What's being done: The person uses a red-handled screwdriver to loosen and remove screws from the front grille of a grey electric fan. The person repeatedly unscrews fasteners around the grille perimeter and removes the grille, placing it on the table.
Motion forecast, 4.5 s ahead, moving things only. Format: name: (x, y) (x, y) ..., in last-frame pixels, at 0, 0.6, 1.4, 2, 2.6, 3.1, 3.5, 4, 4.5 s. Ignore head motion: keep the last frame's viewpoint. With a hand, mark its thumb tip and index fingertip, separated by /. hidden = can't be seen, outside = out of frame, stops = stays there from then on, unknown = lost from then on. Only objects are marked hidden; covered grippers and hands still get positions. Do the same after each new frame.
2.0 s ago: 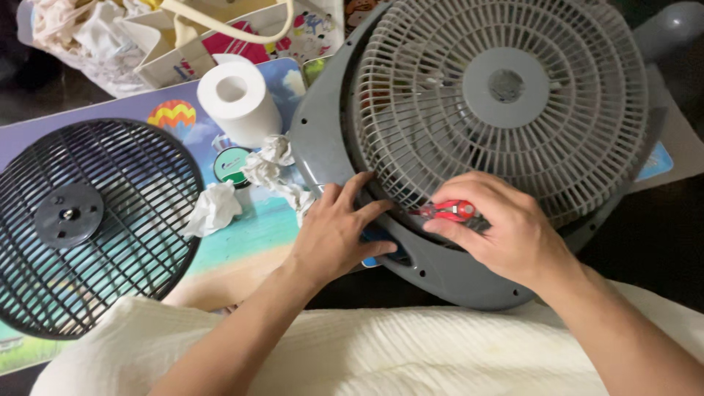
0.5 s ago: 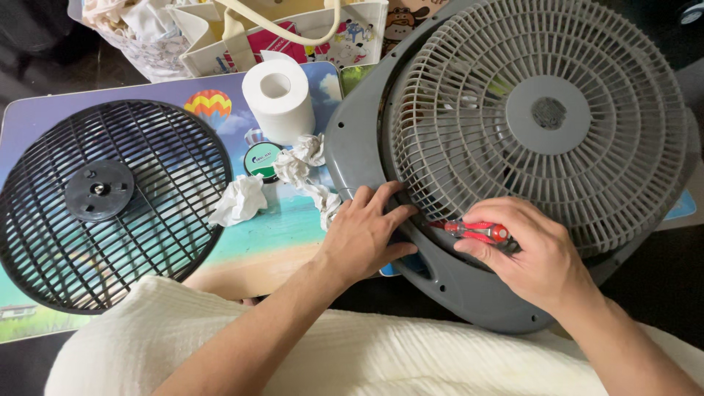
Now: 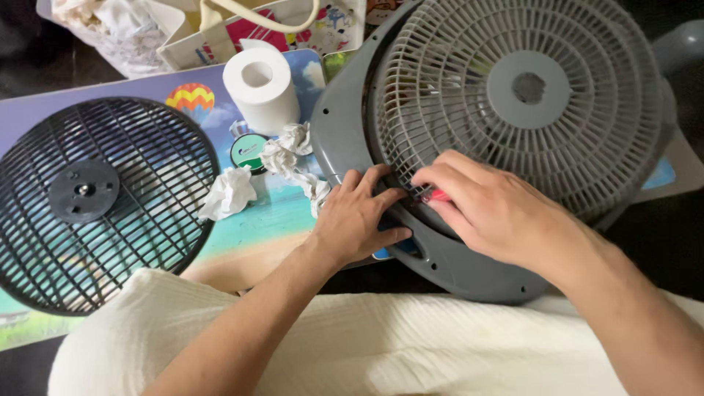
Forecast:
right hand: (432, 207)/(418, 184) (432, 205)/(415, 190) (422, 208)/(414, 188) (429, 208)/(424, 203) (427, 206)/(419, 192) (429, 212)/(409, 184) (422, 202)/(420, 182) (428, 210)/(412, 186) (443, 205)/(408, 185)

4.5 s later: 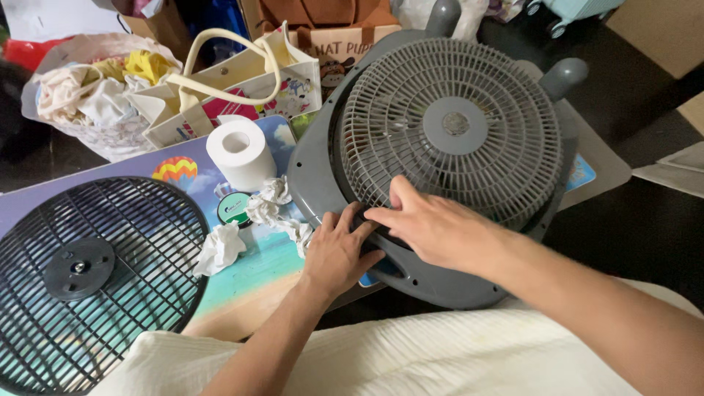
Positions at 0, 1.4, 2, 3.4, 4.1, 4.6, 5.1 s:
red-handled screwdriver: hidden (404, 223) (403, 223) (491, 203) (476, 191) (327, 182) (282, 226)
grey electric fan: (435, 157) (435, 157) (435, 157) (458, 161) (471, 153) stops
left hand: (379, 256)/(374, 222) (380, 258)/(378, 222) (381, 257)/(377, 222) (356, 218)/(317, 198) (273, 223)/(263, 188) (218, 249)/(222, 238) (212, 267)/(216, 245)
right hand: (407, 226)/(374, 213) (397, 228)/(398, 201) (391, 227)/(397, 209) (476, 178)/(480, 179) (463, 155)/(459, 162) (308, 186)/(311, 184) (263, 226)/(262, 228)

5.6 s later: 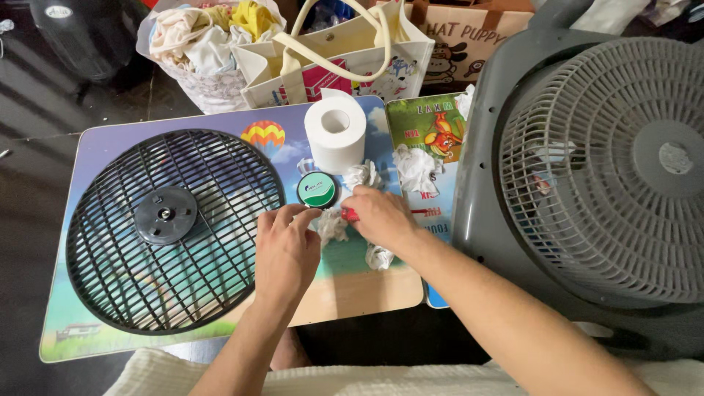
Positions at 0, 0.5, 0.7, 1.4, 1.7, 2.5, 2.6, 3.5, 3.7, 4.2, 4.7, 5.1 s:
red-handled screwdriver: (380, 213) (368, 195) (463, 188) (569, 234) (571, 240) (668, 203) (672, 205) (655, 230) (653, 231) (616, 267) (584, 280) (571, 286)
grey electric fan: (627, 181) (627, 181) (627, 181) (627, 181) (627, 181) (627, 181) (634, 194) (676, 195) (671, 182) stops
large crumpled white tissue: (326, 227) (307, 227) (316, 221) stops
left hand: (307, 233)/(317, 213) (334, 215)/(337, 191) (395, 194)/(399, 172) (512, 218)/(517, 220) (509, 217)/(506, 207) (519, 259)/(517, 255) (528, 269)/(527, 263) (506, 258)/(511, 247) (484, 223)/(479, 214) (491, 233)/(489, 221) (479, 227)/(479, 221) (473, 223)/(473, 215)
right hand: (355, 219)/(347, 210) (354, 200)/(355, 187) (453, 194)/(454, 179) (551, 234)/(551, 214) (556, 239)/(546, 207) outside/(668, 194) outside/(675, 198) (684, 195)/(652, 222) (680, 204)/(649, 225) (589, 262)/(592, 253) (558, 293)/(554, 270) (547, 295)/(544, 277)

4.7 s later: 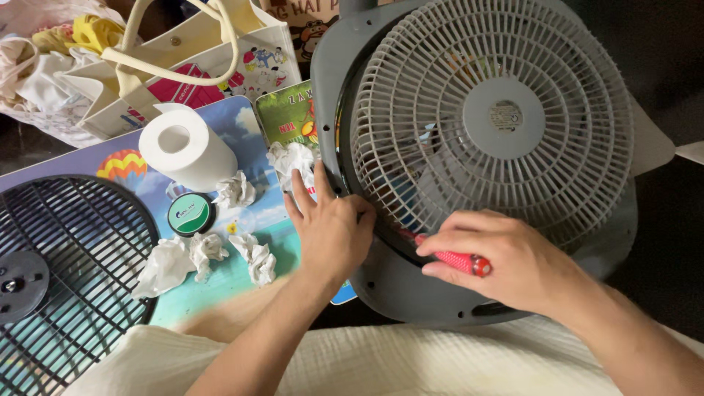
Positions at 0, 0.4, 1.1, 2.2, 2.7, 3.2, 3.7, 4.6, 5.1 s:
red-handled screwdriver: (449, 254) (442, 261) (440, 259) (439, 258) (440, 259) (435, 259) (439, 235) (424, 222) (421, 222)
grey electric fan: (477, 146) (477, 146) (477, 146) (477, 146) (477, 146) (487, 141) (477, 151) (463, 154) (463, 154)
left hand: (369, 217)/(370, 210) (366, 213)/(366, 204) (363, 217)/(364, 207) (367, 213)/(364, 204) (367, 213)/(363, 202) (371, 214)/(364, 201) (379, 234)/(374, 211) (383, 244)/(373, 208) (381, 245)/(373, 208)
right hand: (428, 273)/(423, 251) (423, 276)/(418, 259) (422, 274)/(414, 256) (422, 273)/(415, 257) (421, 272)/(415, 258) (419, 270)/(412, 250) (428, 253)/(432, 227) (418, 236)/(415, 218) (418, 238)/(410, 216)

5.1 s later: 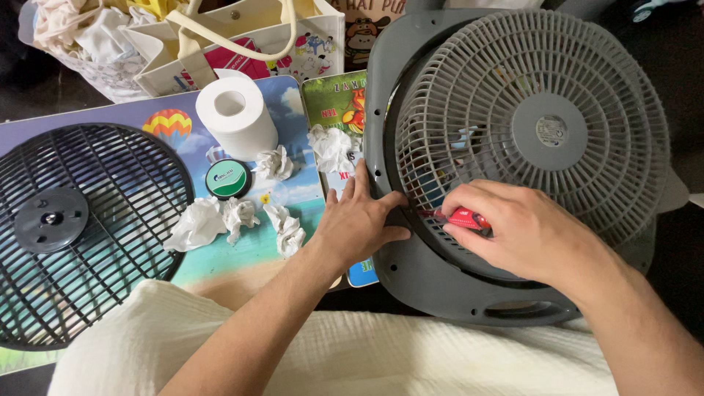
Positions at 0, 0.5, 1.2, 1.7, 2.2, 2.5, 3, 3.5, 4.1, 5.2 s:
red-handled screwdriver: (458, 218) (455, 216) (443, 213) (427, 218) (426, 217) (426, 217) (416, 207) (418, 193) (432, 194) (412, 206)
right hand: (452, 232)/(447, 210) (447, 232)/(449, 210) (440, 227)/(444, 209) (432, 229)/(434, 214) (432, 233)/(432, 218) (438, 234)/(434, 217) (430, 220)/(415, 202) (430, 217)/(415, 201) (432, 221)/(420, 207) (416, 214)/(401, 190)

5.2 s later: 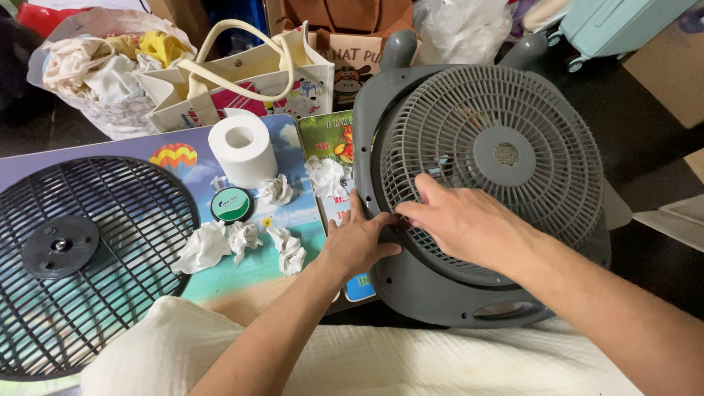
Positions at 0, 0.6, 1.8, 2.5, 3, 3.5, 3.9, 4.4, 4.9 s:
red-handled screwdriver: (411, 220) (413, 220) (413, 217) (422, 211) (423, 206) (432, 222) (431, 221) (484, 204) (500, 200)
grey electric fan: (482, 184) (482, 184) (482, 184) (482, 184) (482, 184) (482, 184) (482, 184) (493, 184) (506, 180)
left hand: (397, 253)/(396, 219) (397, 253)/(394, 219) (400, 253)/(398, 220) (400, 251)/(398, 220) (403, 250)/(400, 219) (405, 250)/(402, 219) (404, 248)/(400, 215) (413, 252)/(400, 204) (420, 246)/(405, 198)
right hand: (416, 227)/(401, 207) (427, 225)/(395, 196) (427, 225)/(410, 211) (425, 229)/(419, 219) (426, 225)/(422, 215) (423, 226)/(433, 211) (426, 231)/(447, 209) (511, 180)/(497, 182) (526, 179)/(514, 181)

